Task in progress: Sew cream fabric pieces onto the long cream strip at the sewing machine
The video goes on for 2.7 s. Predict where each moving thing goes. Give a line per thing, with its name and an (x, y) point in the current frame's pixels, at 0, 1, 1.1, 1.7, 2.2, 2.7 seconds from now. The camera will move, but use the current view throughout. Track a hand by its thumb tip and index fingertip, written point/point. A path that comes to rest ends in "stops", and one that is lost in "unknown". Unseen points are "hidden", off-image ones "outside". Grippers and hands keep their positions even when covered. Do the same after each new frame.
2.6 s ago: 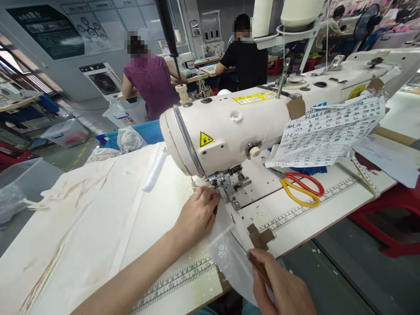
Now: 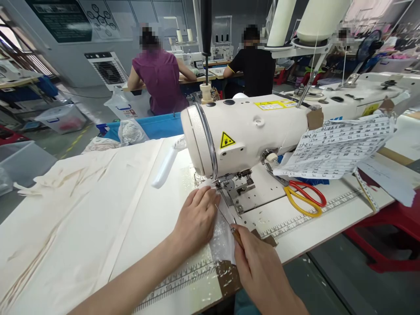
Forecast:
wooden-handled awl: (234, 232) (273, 242) (273, 242) (273, 243) (248, 235) (228, 234)
sheer cream fabric piece: (221, 229) (229, 222) (229, 222) (226, 215) (212, 197) (201, 183)
left hand: (214, 208)/(220, 196) (226, 222)/(227, 204) (226, 223)/(228, 205) (226, 226)/(229, 206) (223, 216)/(224, 198) (217, 210)/(223, 197)
right hand: (240, 240)/(228, 226) (270, 247)/(260, 233) (270, 247)/(261, 233) (269, 246)/(259, 231) (251, 240)/(240, 225) (225, 229)/(219, 219)

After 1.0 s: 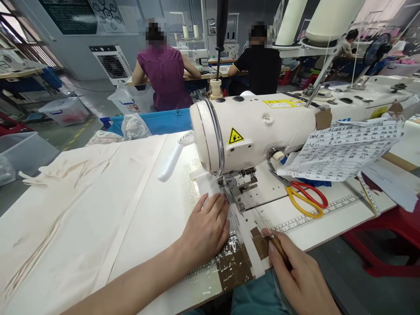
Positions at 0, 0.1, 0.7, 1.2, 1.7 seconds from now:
wooden-handled awl: (274, 241) (275, 241) (274, 241) (250, 232) (230, 230)
sheer cream fabric piece: (231, 219) (231, 219) (228, 212) (215, 194) (204, 180)
left hand: (228, 219)/(230, 202) (228, 220)/(230, 202) (228, 223)/(231, 203) (225, 213)/(227, 196) (219, 207)/(225, 194)
right hand: (272, 245)/(262, 231) (272, 246)/(262, 232) (270, 244)/(261, 230) (253, 237)/(243, 222) (228, 226)/(221, 216)

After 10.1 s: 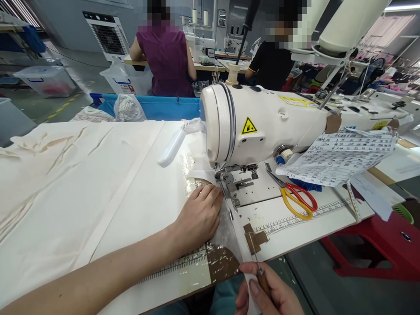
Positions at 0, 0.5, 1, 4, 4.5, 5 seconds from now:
sheer cream fabric piece: (233, 236) (241, 241) (230, 254) (246, 269) (239, 263) (237, 262)
left hand: (216, 210)/(222, 195) (215, 199)/(222, 190) (215, 185)/(216, 187) (206, 196)/(221, 189) (208, 197)/(221, 189) (209, 192)/(222, 188)

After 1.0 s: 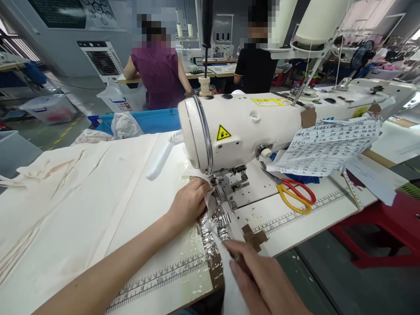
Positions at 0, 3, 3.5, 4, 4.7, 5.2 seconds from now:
wooden-handled awl: (235, 255) hidden hidden hidden (248, 244) (240, 230)
sheer cream fabric piece: (228, 258) (247, 271) (240, 266) (237, 265) (234, 260) (227, 249)
left hand: (210, 190)/(211, 192) (202, 203)/(217, 193) (204, 203)/(217, 194) stops

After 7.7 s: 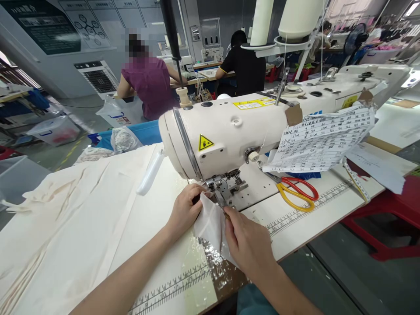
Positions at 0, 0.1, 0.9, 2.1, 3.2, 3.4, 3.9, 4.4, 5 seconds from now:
wooden-handled awl: (223, 210) (223, 210) hidden hidden (254, 262) (255, 264) (246, 249) (238, 243) (229, 232)
sheer cream fabric piece: (211, 224) (211, 224) (212, 223) (213, 225) (231, 254) (230, 252) (230, 248) (228, 247) (223, 235)
left hand: (207, 193)/(209, 198) (207, 193)/(209, 198) (207, 194)/(209, 198) (206, 194)/(208, 196) (212, 213)/(218, 201) (208, 217)/(218, 203) (212, 216)/(218, 198) (215, 225)/(221, 203) (213, 222)/(220, 202)
right hand: (230, 218)/(223, 210) (230, 219)/(223, 210) (229, 220)/(222, 209) (229, 219)/(222, 209) (265, 271)/(249, 260) (265, 272)/(248, 256) (256, 257)/(242, 242) (247, 251)/(234, 235) (239, 242)/(226, 229)

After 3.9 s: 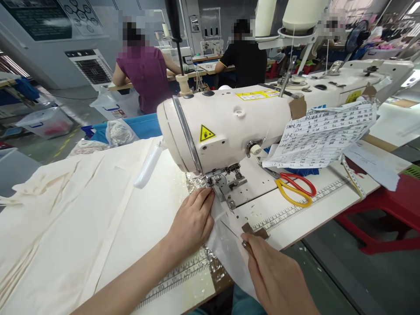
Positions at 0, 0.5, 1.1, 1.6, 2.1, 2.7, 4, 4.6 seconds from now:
wooden-handled awl: (244, 242) (236, 237) (228, 226) (226, 229) (242, 237) (262, 234) (216, 216) (214, 210)
sheer cream fabric piece: (228, 242) (227, 241) (221, 229) (213, 228) (220, 223) (220, 216) (190, 183) (190, 178)
left hand: (211, 210)/(217, 193) (213, 219)/(220, 198) (212, 217)/(219, 197) (199, 202)/(208, 190) (215, 214)/(218, 197) (218, 221)/(220, 202) (213, 208)/(213, 196) (207, 206)/(213, 195)
right hand: (254, 250)/(241, 236) (245, 245)/(233, 229) (237, 235)/(224, 223) (233, 236)/(220, 225) (246, 243)/(234, 229) (256, 238)/(247, 227) (223, 231)/(214, 220) (219, 224)/(215, 211)

